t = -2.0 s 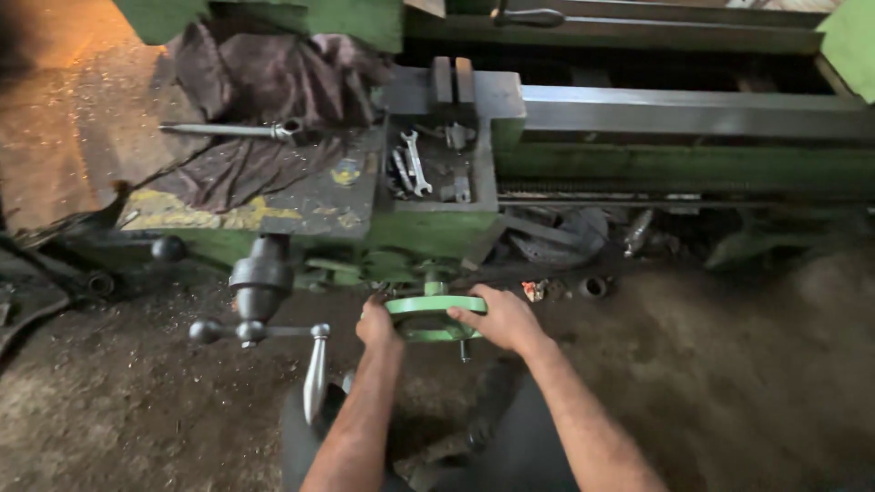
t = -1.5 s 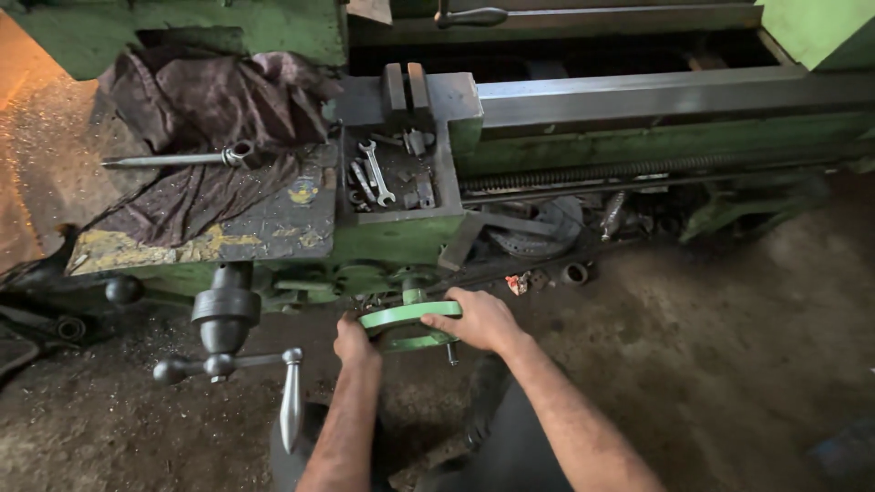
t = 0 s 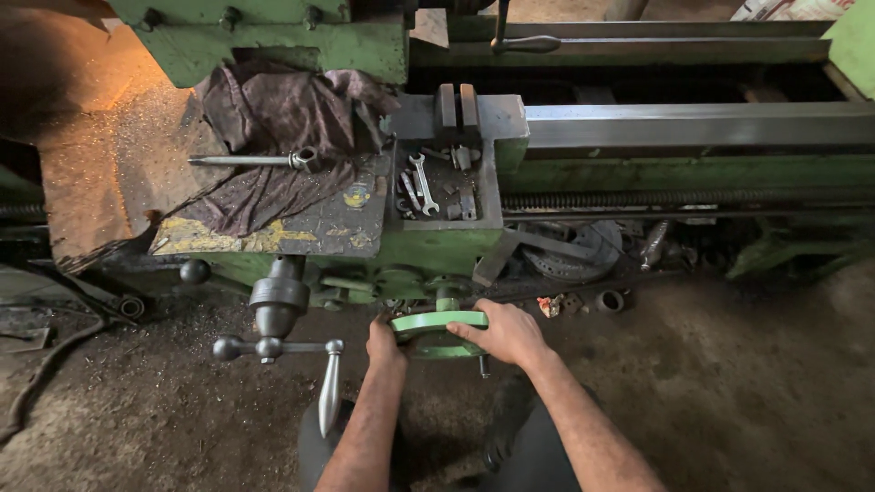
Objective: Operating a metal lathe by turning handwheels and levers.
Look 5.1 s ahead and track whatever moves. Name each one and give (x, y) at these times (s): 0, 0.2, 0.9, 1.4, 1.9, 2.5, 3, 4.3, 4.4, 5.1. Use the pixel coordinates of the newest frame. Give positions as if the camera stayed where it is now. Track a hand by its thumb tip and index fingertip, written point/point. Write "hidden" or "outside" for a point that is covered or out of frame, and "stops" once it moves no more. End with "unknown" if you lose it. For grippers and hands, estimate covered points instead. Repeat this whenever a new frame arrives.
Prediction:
green lathe handwheel: (440, 333) (440, 333) (439, 336) (437, 338) (436, 338) (437, 336) (438, 336) (445, 321) (452, 319) (447, 334)
left hand: (385, 311)/(392, 314) (384, 312)/(392, 314) (384, 315)/(394, 316) (384, 317)/(396, 316) (385, 317)/(397, 317) (383, 314)/(399, 313) (381, 315)/(400, 313) (401, 300)/(406, 308) (406, 293)/(411, 300) (394, 309)/(397, 318)
right hand: (450, 328)/(477, 319) (448, 329)/(479, 323) (445, 331)/(477, 325) (443, 334)/(478, 330) (438, 332)/(466, 321) (435, 331)/(467, 321) (433, 331)/(466, 319) (462, 322)/(470, 307) stops

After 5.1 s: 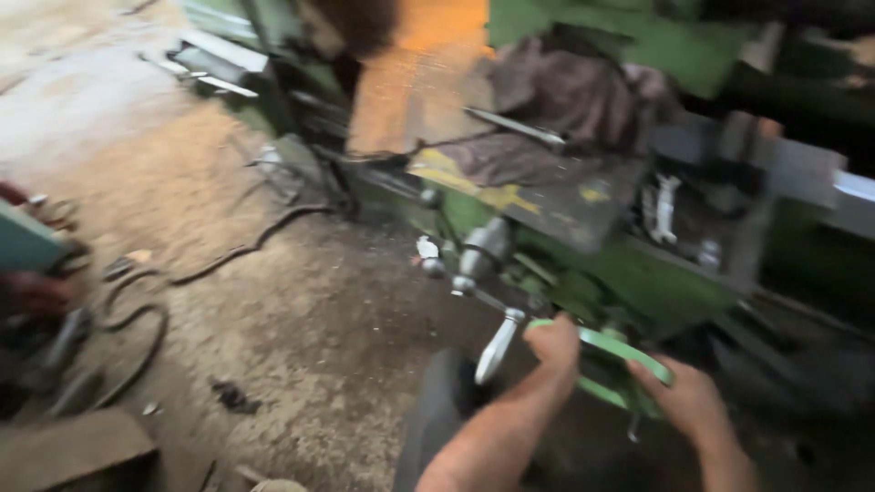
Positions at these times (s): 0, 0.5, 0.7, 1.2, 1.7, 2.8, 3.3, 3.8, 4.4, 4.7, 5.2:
left hand: (562, 312)/(558, 322) (556, 319)/(529, 340) (556, 318)/(538, 335) (556, 313)/(529, 337) (554, 311)/(528, 334) (547, 319)/(550, 331) (544, 319)/(545, 333) (539, 317)/(542, 329) (542, 315)/(543, 325) stops
right hand: (630, 365)/(642, 361) (626, 366)/(636, 360) (622, 365)/(634, 365) (612, 361)/(627, 366) (610, 357)/(626, 361) (604, 364)/(619, 361) (602, 364)/(620, 360) (597, 361)/(616, 361) (592, 356)/(611, 357) (592, 353)/(613, 356) (585, 349)/(617, 356)

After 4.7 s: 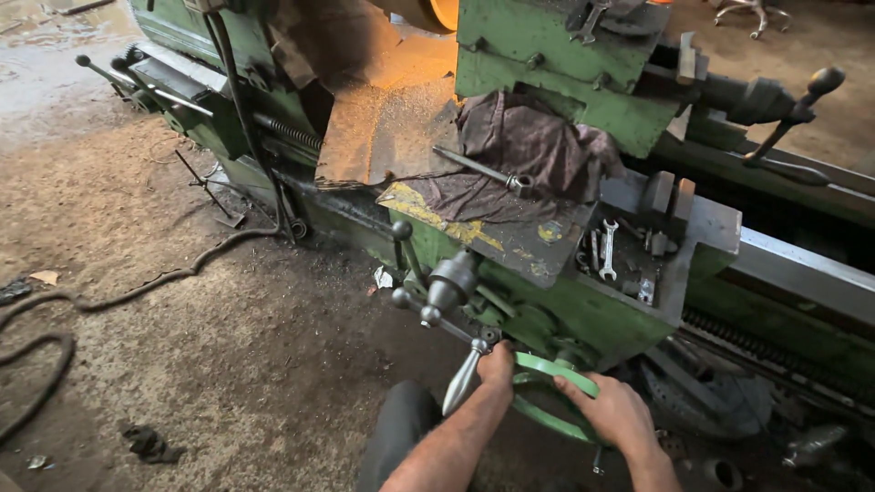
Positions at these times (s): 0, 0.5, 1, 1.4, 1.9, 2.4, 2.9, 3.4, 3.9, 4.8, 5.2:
left hand: (508, 344)/(507, 354) (506, 343)/(511, 352) (497, 340)/(499, 349) (502, 345)/(506, 353) (513, 340)/(489, 357) (503, 333)/(472, 357) (501, 335)/(479, 352) (500, 336)/(495, 350) (496, 331)/(493, 343) (495, 330)/(499, 339) (487, 324)/(495, 333)
right hand: (558, 381)/(575, 384) (552, 378)/(579, 384) (548, 378)/(574, 390) (547, 381)/(569, 381) (543, 375)/(570, 382) (577, 384)/(589, 393) (563, 381)/(582, 399) (561, 382)/(584, 411) (552, 382)/(573, 399) (542, 378)/(563, 374) (533, 376)/(555, 375)

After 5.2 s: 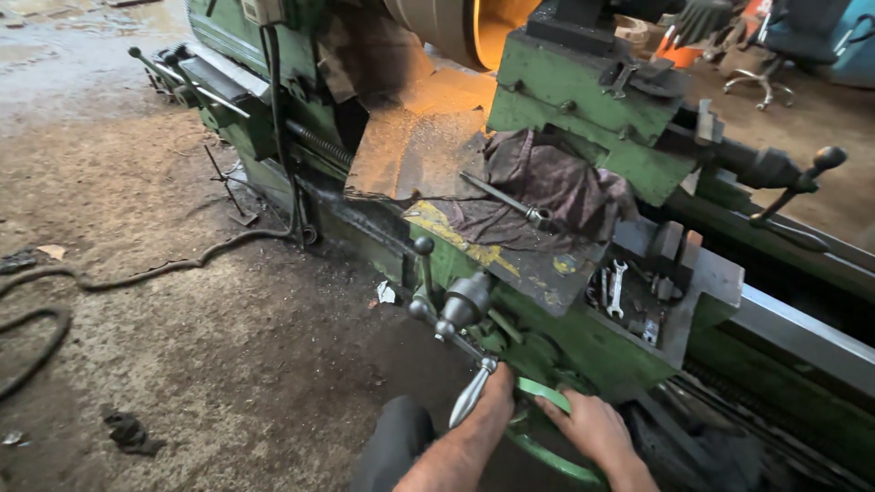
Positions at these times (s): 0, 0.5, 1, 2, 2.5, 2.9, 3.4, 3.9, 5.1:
green lathe handwheel: (551, 428) (549, 424) (550, 427) (553, 419) (549, 413) (535, 393) (559, 425) stops
left hand: (495, 346)/(501, 356) (502, 351)/(512, 360) (500, 341)/(507, 350) (506, 358)/(506, 369) (499, 344)/(501, 354) (472, 355)/(470, 358) (538, 420)/(542, 377) (552, 414)/(546, 380) (542, 402)/(521, 363)
right hand: (541, 402)/(561, 404) (536, 397)/(561, 403) (537, 400)/(563, 405) (540, 392)/(568, 405) (538, 386)/(564, 394) (568, 375)/(584, 363) (600, 433)/(613, 417) (600, 430)/(611, 422) (587, 464)/(636, 451)

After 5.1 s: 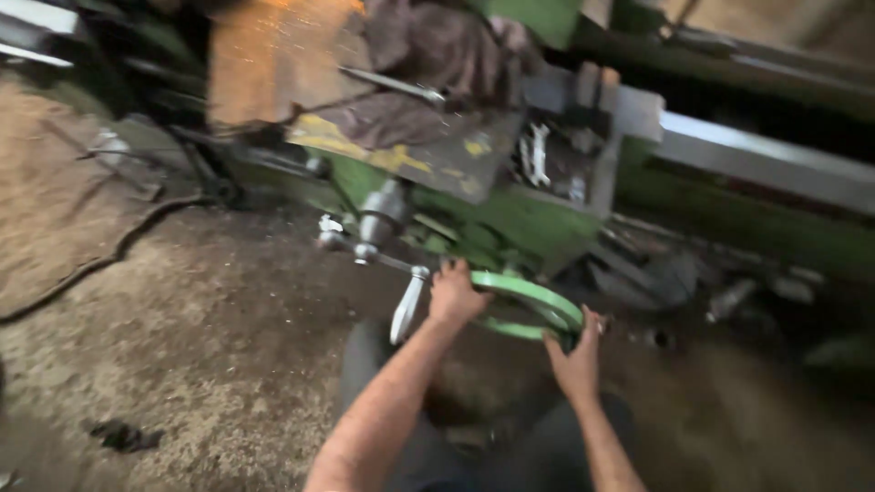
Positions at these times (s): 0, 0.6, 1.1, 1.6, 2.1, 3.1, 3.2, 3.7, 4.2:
green lathe handwheel: (518, 305) (528, 305) (501, 307) stops
right hand: (547, 333)/(587, 307) (559, 336)/(593, 312) (531, 308)/(548, 284) (527, 302)/(536, 286) (509, 294)/(527, 286) (513, 289)/(531, 274) (513, 291)/(529, 275) (511, 293)/(527, 279) (505, 296)/(523, 284)

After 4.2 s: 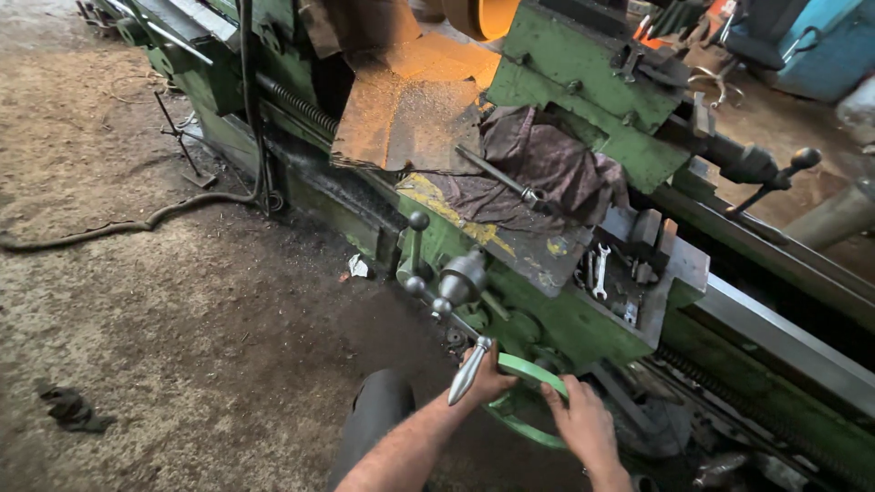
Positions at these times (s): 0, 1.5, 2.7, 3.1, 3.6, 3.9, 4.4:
right hand: (546, 388)/(561, 383) (537, 385)/(552, 379) (532, 382)/(552, 376) (530, 382)/(550, 375) stops

